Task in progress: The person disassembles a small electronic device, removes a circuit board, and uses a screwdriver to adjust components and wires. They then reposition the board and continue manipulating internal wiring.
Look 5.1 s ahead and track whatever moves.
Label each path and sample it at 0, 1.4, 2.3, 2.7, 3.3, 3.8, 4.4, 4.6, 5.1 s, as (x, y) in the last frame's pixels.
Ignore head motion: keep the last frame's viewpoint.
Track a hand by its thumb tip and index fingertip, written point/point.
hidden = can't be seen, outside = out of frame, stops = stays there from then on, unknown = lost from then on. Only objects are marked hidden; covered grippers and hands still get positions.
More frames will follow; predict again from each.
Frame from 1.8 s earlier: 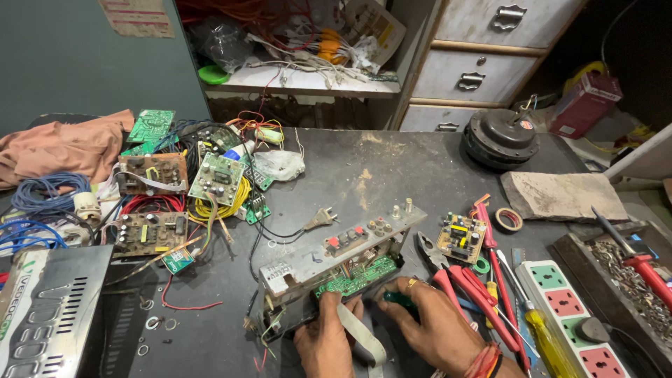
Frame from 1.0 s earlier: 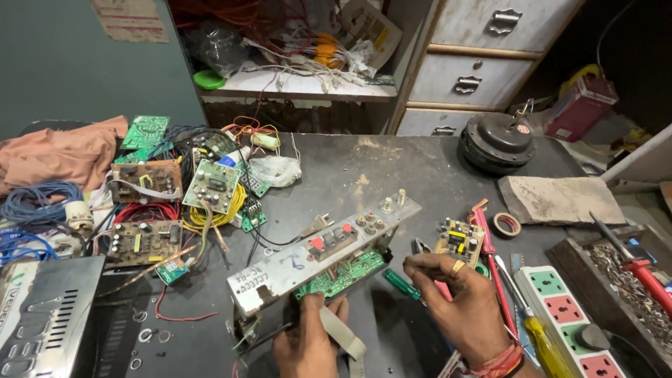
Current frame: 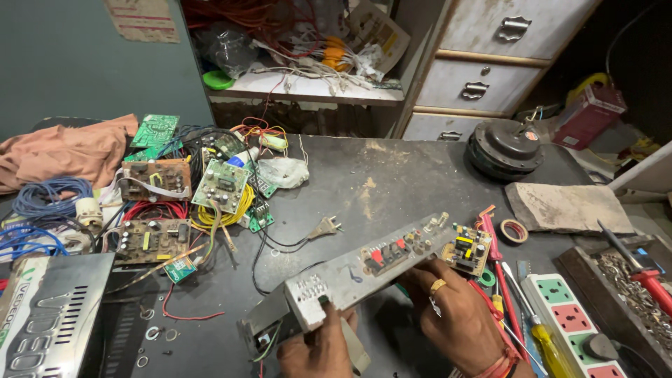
open metal device chassis: (352, 281) (342, 281) (340, 276) (337, 276) (345, 279) (351, 283) stops
right hand: (425, 301)/(407, 270) (403, 301)/(404, 281) (403, 304)/(397, 285) (404, 304)/(395, 290) (406, 310)/(401, 290) (400, 311)/(399, 286) (413, 306)/(407, 283) (423, 298)/(421, 281) (418, 310)/(403, 283)

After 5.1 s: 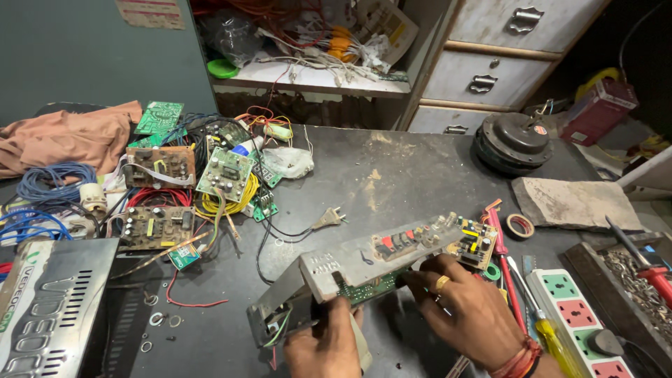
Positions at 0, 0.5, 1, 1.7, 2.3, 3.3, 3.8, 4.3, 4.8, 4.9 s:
open metal device chassis: (355, 273) (364, 283) (363, 278) (366, 279) (349, 271) (331, 267) (333, 268) (341, 272) stops
green-handled screwdriver: hidden hidden hidden hidden hidden (408, 271) (450, 239) (437, 243) stops
right hand: (422, 301)/(407, 274) (411, 309)/(415, 281) (406, 298)/(409, 272) (401, 299)/(411, 267) (409, 303)/(403, 280) (415, 288)/(421, 274) (449, 246)/(468, 215) (428, 254)/(443, 222) stops

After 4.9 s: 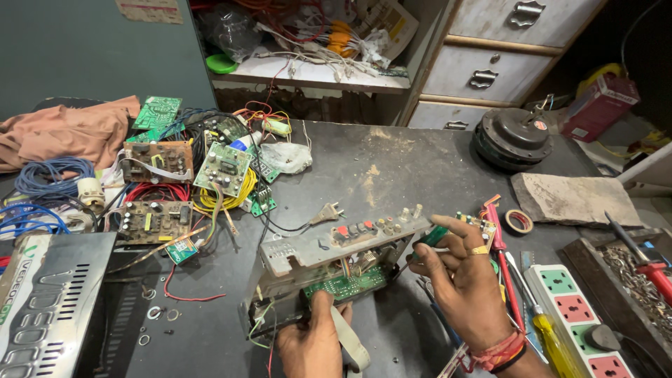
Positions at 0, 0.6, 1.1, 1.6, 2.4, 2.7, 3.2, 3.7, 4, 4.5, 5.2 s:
right hand: (422, 253)/(434, 219) (421, 251)/(439, 219) (421, 254)/(436, 221) (420, 255)/(435, 222) (423, 250)/(443, 220) (426, 250)/(445, 220) (431, 249)/(448, 219) (431, 248)/(448, 218) (428, 249)/(447, 218) (422, 259)/(439, 225) (419, 261)/(436, 226)

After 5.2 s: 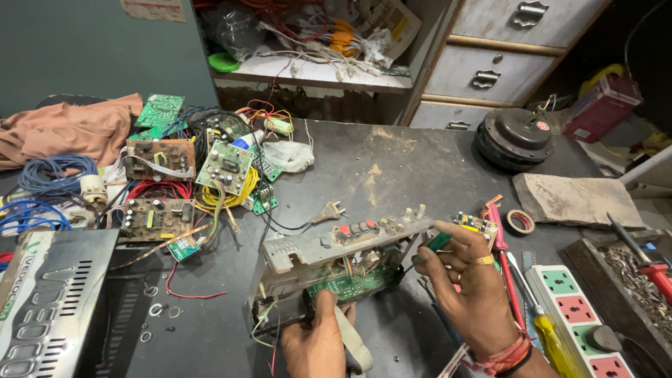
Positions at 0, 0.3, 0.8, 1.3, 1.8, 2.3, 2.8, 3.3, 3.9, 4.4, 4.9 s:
green-handled screwdriver: (436, 244) (442, 240) (436, 243) (438, 246) (436, 265) (425, 265) (427, 266) (430, 270) (430, 267) stops
left hand: (327, 289)/(321, 286) (325, 292)/(326, 291) (317, 286)/(319, 286) (315, 283)/(319, 284) (317, 284)/(324, 283) (314, 284)/(321, 285) (320, 287)/(329, 290) (314, 283)/(324, 287) stops
right hand: (422, 260)/(439, 226) (427, 254)/(448, 222) (421, 258)/(441, 224) (425, 252)/(441, 227) (425, 259)/(437, 229) (426, 259)/(432, 227) (432, 266)/(440, 227) (426, 272)/(431, 247) (429, 272)/(433, 232) (426, 264)/(437, 230) (428, 263)/(437, 232)

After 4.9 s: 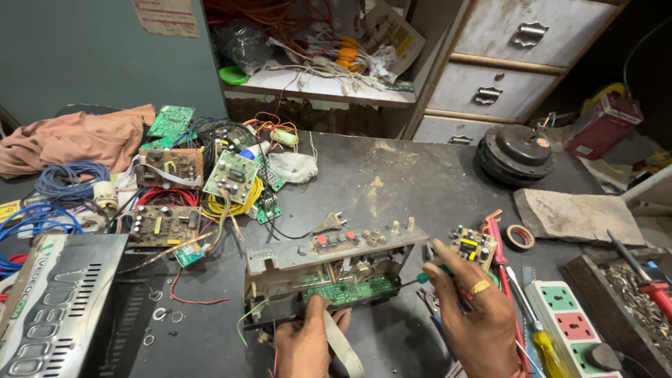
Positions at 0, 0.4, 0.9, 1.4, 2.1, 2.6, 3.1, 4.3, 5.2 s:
open metal device chassis: (332, 276) (334, 278) (332, 277) (333, 276) (331, 263) (340, 260) (338, 272) (347, 323) (355, 325)
left hand: (319, 295)/(330, 300) (321, 294)/(330, 300) (319, 295)/(330, 302) (324, 294)/(331, 300) (324, 285)/(340, 300) (309, 292)/(340, 305) (310, 300)/(341, 306) (363, 294)/(334, 273) (273, 328)/(266, 310)
right hand: (430, 274)/(439, 244) (429, 270)/(441, 237) (419, 275)/(429, 239) (420, 276)/(432, 238) (413, 297)/(422, 279) (402, 283)/(398, 292) (403, 294)/(402, 307) (399, 365)/(413, 328) (468, 277)/(475, 259)

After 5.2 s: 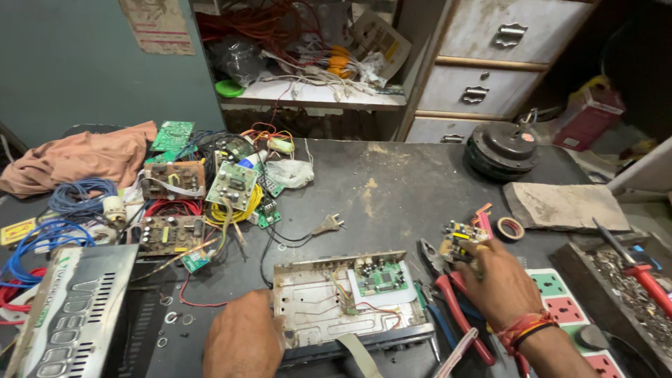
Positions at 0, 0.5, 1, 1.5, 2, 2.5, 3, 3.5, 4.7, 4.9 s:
open metal device chassis: (350, 307) (333, 316) stops
tan power supply board with yellow transformer: (463, 243) (488, 216) (364, 264) (360, 272) (283, 243) (273, 282) (244, 286) (271, 317) (284, 301) (285, 303)
left hand: (279, 323)/(272, 307) (306, 286)/(285, 263) (320, 257)/(348, 270) (332, 274)/(344, 270) (243, 241)/(253, 245) (248, 252)/(240, 272) (219, 247)/(206, 266) (259, 270)/(246, 299) (265, 269)/(252, 283) (269, 271)/(255, 283)
right hand: (460, 266)/(467, 249) (483, 248)/(490, 233) (387, 314)/(399, 308) (391, 321)/(399, 304) (410, 287)/(413, 267) (401, 291)/(403, 273) (363, 326)/(353, 310) (365, 307)/(354, 292) (386, 279)/(383, 275) (386, 280)/(383, 275)

